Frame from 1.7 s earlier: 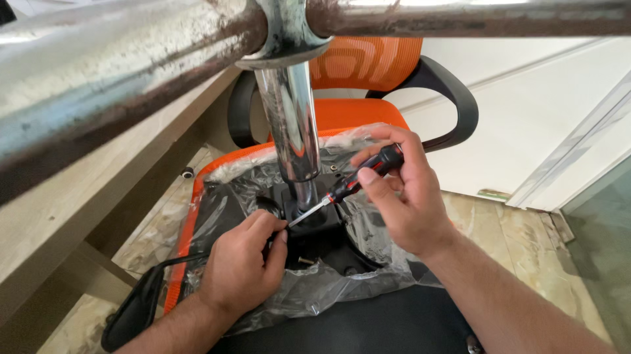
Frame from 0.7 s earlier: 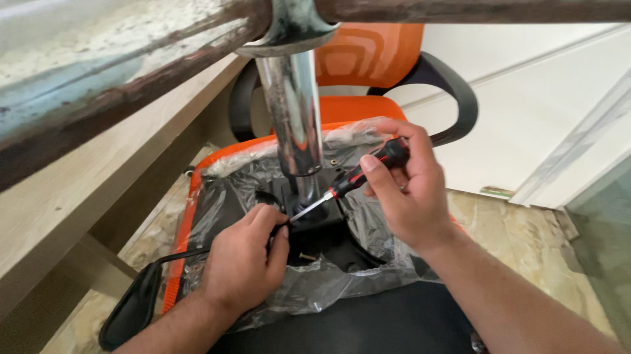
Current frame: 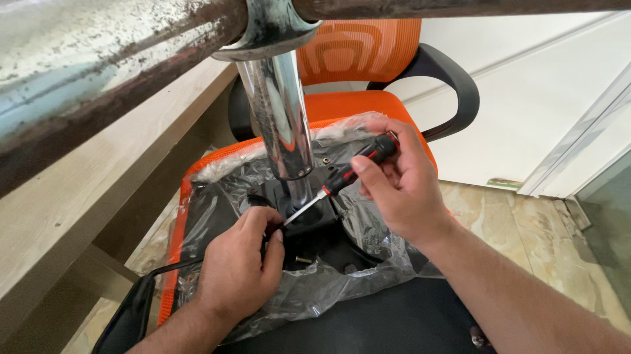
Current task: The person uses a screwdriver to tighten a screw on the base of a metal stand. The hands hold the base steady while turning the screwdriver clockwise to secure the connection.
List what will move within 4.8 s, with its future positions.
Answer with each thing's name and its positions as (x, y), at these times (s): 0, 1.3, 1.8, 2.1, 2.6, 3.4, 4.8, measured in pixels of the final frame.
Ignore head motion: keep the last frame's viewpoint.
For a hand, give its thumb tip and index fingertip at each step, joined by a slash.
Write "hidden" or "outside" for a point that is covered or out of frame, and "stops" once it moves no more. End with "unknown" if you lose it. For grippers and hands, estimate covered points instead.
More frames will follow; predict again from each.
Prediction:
right hand: (358, 161)/(367, 130) (355, 165)/(368, 133) (353, 168)/(364, 140) (365, 167)/(364, 149) (355, 158)/(362, 151) (354, 161)/(365, 149) (354, 168)/(381, 109)

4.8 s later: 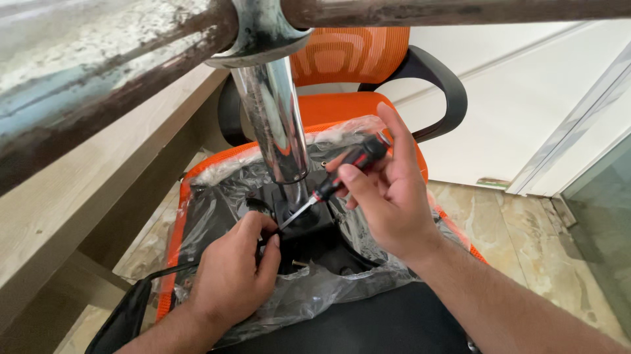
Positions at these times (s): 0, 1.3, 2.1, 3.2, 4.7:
black and red screwdriver: (332, 183) (336, 191) (326, 187) (318, 183) (316, 197)
left hand: (276, 241)/(269, 231) (288, 241)/(270, 238) (290, 243)/(275, 235) (286, 242)/(276, 234) (284, 238)/(277, 229)
right hand: (349, 171)/(375, 111) (338, 194)/(334, 160) (303, 208)/(315, 151) (297, 205)/(311, 180) (295, 226)/(300, 209)

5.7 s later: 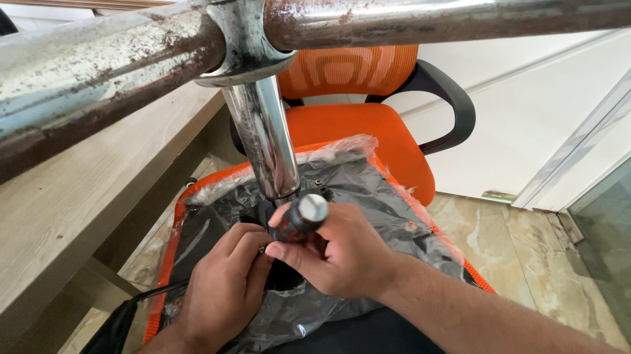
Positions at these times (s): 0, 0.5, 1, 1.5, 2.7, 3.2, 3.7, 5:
black and red screwdriver: (295, 222) (320, 190) (314, 194) (323, 205) (319, 195) (315, 190) (318, 193) (323, 197)
right hand: (275, 253)/(281, 235) (298, 215)/(308, 213) (293, 215)/(297, 216) (325, 204)/(322, 178) (302, 209)/(313, 206) (304, 207)/(311, 205) (326, 193)/(321, 163) (333, 175)/(341, 147)

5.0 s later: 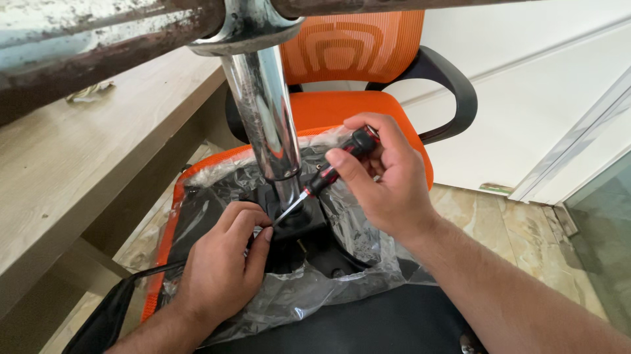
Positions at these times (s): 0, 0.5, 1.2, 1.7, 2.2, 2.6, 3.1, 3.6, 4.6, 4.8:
right hand: (336, 155)/(344, 126) (343, 160)/(350, 111) (336, 154)/(342, 117) (331, 152)/(341, 113) (328, 156)/(337, 121) (331, 159)/(342, 120) (334, 155)/(342, 129) (351, 155)/(349, 131) (337, 164)/(353, 143) (340, 164)/(348, 134)

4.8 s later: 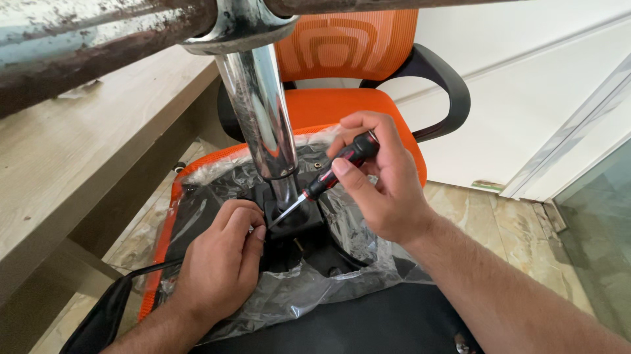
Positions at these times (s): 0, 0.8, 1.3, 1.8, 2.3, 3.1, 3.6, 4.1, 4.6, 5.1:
right hand: (335, 163)/(343, 133) (339, 161)/(341, 130) (362, 144)/(346, 111) (352, 145)/(351, 145) (342, 153)/(345, 139) (347, 153)/(345, 123) (333, 160)/(342, 132) (337, 160)/(340, 127) (340, 161)/(342, 130) (342, 161)/(345, 124)

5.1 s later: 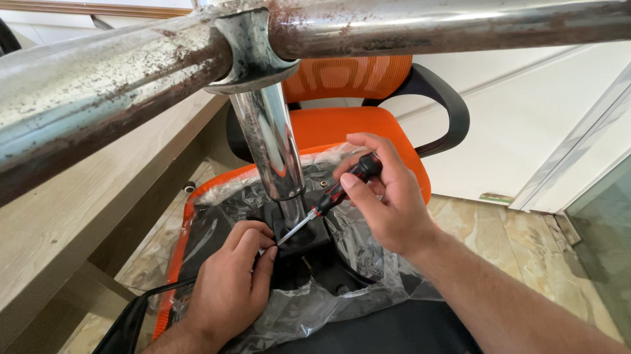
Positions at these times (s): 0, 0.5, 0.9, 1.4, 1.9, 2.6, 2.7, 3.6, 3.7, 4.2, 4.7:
right hand: (346, 180)/(348, 145) (347, 180)/(347, 147) (339, 181)/(345, 154) (343, 181)/(346, 154) (342, 182)/(346, 156) (341, 183)/(348, 155) (342, 183)/(345, 155) (344, 179)/(347, 158) (343, 180)/(348, 158) (344, 179)/(345, 159) (345, 180)/(351, 167)

